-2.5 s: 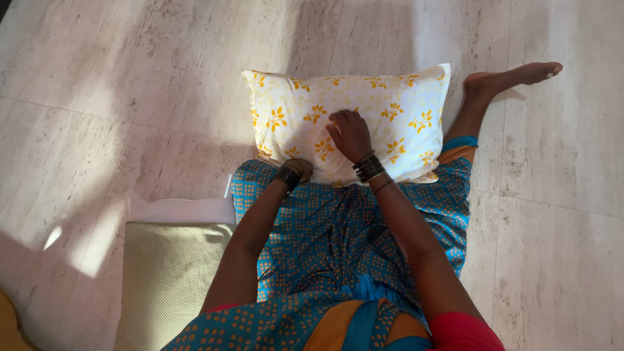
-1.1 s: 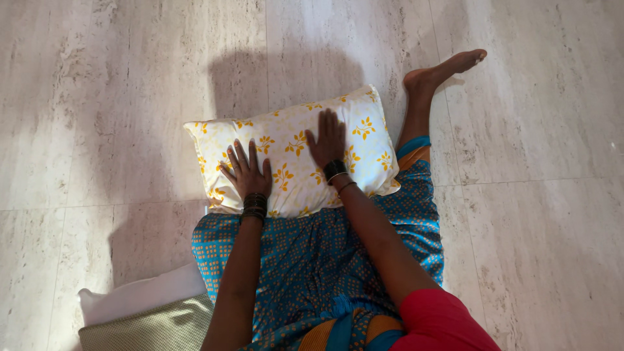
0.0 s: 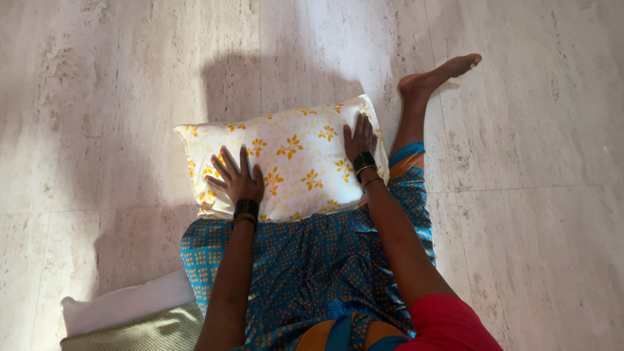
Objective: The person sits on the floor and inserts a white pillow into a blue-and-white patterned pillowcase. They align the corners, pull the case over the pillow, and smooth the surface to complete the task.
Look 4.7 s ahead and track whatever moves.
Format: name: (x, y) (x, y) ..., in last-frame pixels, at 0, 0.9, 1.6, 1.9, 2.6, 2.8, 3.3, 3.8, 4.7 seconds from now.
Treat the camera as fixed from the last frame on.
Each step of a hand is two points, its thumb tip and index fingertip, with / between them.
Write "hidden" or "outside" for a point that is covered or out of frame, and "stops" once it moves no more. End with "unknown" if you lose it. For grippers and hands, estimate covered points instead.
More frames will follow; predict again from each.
yellow floral pillow: (283, 161) (278, 137) (302, 129) (294, 126) (354, 78) (308, 123) (304, 141) (295, 149) (289, 142)
left hand: (257, 166)/(242, 147) (271, 176)/(242, 162) (214, 179)/(221, 188) (210, 176)/(218, 178) (357, 206)/(354, 197) (369, 210)/(365, 215) (354, 222)/(353, 211) (270, 166)/(245, 158) (279, 166)/(255, 153)
right hand: (344, 128)/(360, 115) (302, 144)/(305, 120) (255, 152)/(264, 129) (323, 138)/(346, 127) (326, 90)/(317, 83) (321, 156)/(313, 154) (325, 181)/(316, 175) (360, 138)/(374, 122) (345, 136)/(350, 119)

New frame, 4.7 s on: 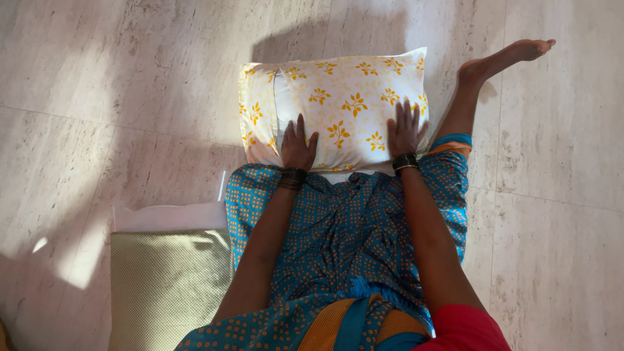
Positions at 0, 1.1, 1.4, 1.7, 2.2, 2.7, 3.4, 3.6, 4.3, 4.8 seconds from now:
yellow floral pillow: (333, 112) (300, 105) (301, 113) (320, 110) (333, 105) (328, 107) (328, 100) (327, 96) (318, 95) (310, 79)
left hand: (317, 134)/(298, 115) (325, 157)/(323, 146) (318, 156)/(319, 147) (307, 154)/(314, 146) (322, 153)/(309, 142) (335, 185)/(324, 178) (329, 183)/(324, 161) (326, 179)/(322, 158) (317, 173)/(321, 163) (292, 144)/(291, 142)
right hand: (390, 120)/(401, 103) (370, 163)/(360, 163) (376, 147)/(372, 142) (391, 148)/(398, 148) (400, 145)/(414, 139) (329, 138)/(343, 115) (346, 139)/(359, 117) (342, 132)/(355, 111) (388, 129)/(408, 117) (324, 124)/(331, 101)

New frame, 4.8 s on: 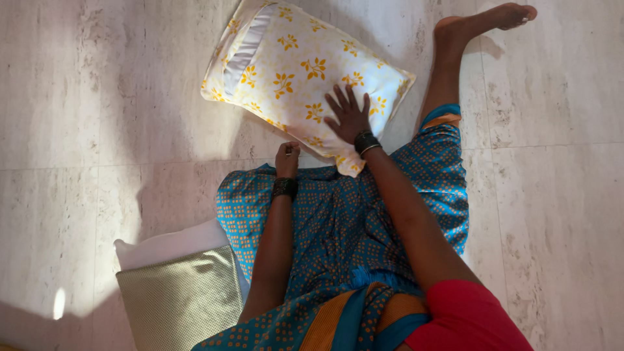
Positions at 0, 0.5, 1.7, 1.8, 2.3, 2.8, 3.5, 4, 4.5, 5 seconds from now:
yellow floral pillow: (302, 80) (314, 94) (315, 113) (316, 114) (314, 107) (311, 97) (314, 85) (321, 84) stops
left hand: (298, 148)/(297, 145) (266, 134)/(244, 122) (315, 176)/(305, 187) (316, 179)/(302, 189) (310, 174)/(295, 185) (311, 166)/(306, 177) (263, 132)/(259, 130) (267, 134)/(265, 131) (295, 135)/(281, 118) (317, 142)/(304, 124)
right hand: (325, 121)/(328, 97) (477, 69)/(501, 32) (312, 113)/(323, 88) (314, 113)/(324, 88) (390, 99)/(406, 84) (298, 139)/(306, 114) (302, 169)/(298, 144) (292, 138)/(289, 116) (336, 145)/(352, 128) (330, 138)/(329, 127)

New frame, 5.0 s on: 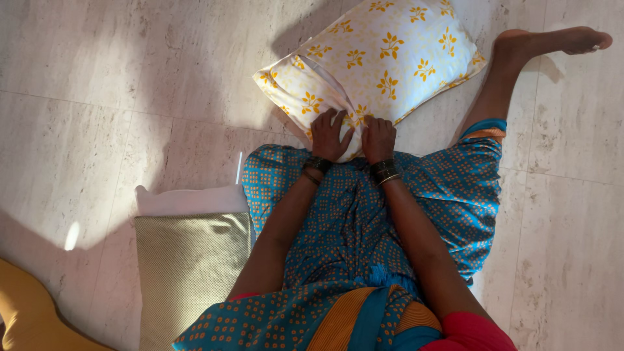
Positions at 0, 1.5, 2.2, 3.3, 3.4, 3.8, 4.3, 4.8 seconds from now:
yellow floral pillow: (371, 70) (391, 74) (403, 84) (359, 86) (356, 83) (351, 78) (371, 78) (420, 112)
left hand: (352, 131)/(344, 110) (316, 138)/(315, 120) (336, 123)/(337, 106) (330, 161)/(329, 159) (329, 159)/(329, 156) (325, 151)/(324, 149) (287, 109)/(303, 101) (292, 106)/(293, 102)
right hand: (366, 130)/(368, 118) (400, 138)/(415, 131) (352, 152)/(370, 127) (353, 110)/(365, 86) (334, 132)/(335, 110) (402, 127)/(415, 112) (423, 114)/(431, 106) (416, 167)/(417, 169)

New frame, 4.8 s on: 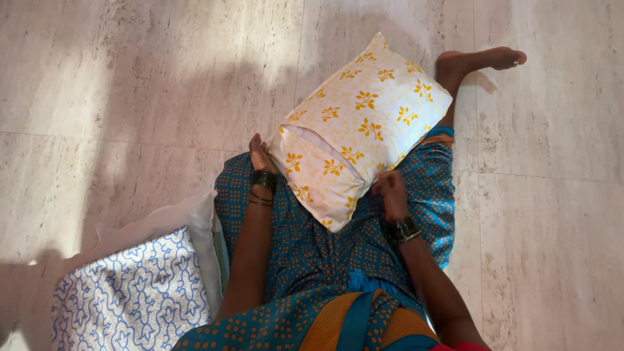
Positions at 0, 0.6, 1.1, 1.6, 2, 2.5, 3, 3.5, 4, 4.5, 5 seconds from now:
yellow floral pillow: (359, 132) (370, 137) (522, 165) (620, 334) (611, 324) outside outside outside outside hidden hidden
plain white pillow: (161, 226) (161, 226) (161, 226) (161, 226) (161, 226) (161, 226) (213, 302) (195, 274) (310, 187) (356, 135) (352, 136)
blue-and-white patterned pillowcase: (132, 295) (132, 295) (132, 295) (132, 295) (132, 295) (132, 295) outside outside (337, 173) (371, 132) (370, 136)
left hand: (253, 130)/(255, 126) (303, 168)/(282, 160) (356, 182)/(350, 154) (468, 306)/(482, 300) (463, 265)/(470, 252) (393, 298)/(396, 272) (385, 348)/(394, 322) (404, 346)/(413, 323) (405, 284)/(411, 271) (331, 180)/(329, 155) (328, 181)/(327, 168)
right hand: (378, 176)/(379, 178) (389, 150)/(386, 143) (478, 198)/(477, 181) outside (598, 325)/(603, 322) (359, 221)/(353, 215) (201, 292)/(205, 258) (241, 290)/(243, 281) (412, 181)/(414, 177) (403, 172)/(414, 177) (423, 151)/(429, 145)

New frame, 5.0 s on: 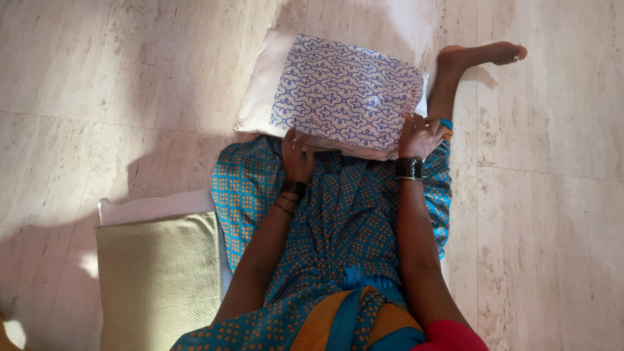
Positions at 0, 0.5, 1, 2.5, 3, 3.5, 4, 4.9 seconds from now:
plain white pillow: (331, 98) (346, 99) (346, 99) (346, 99) (342, 91) (354, 76) (421, 62) (394, 217)
blue-and-white patterned pillowcase: (346, 95) (312, 113) (318, 118) (246, 63) (198, 84) (198, 86) (211, 85) (225, 76)
left hand: (309, 148)/(308, 135) (310, 144)/(302, 128) (336, 166)/(340, 155) unknown
right hand: (405, 122)/(412, 116) (323, 202)/(317, 188) (366, 145)/(366, 148) (380, 174)/(375, 161) (315, 152)/(314, 122) (351, 91)/(339, 69) (469, 84)/(473, 64) (350, 117)/(358, 116)

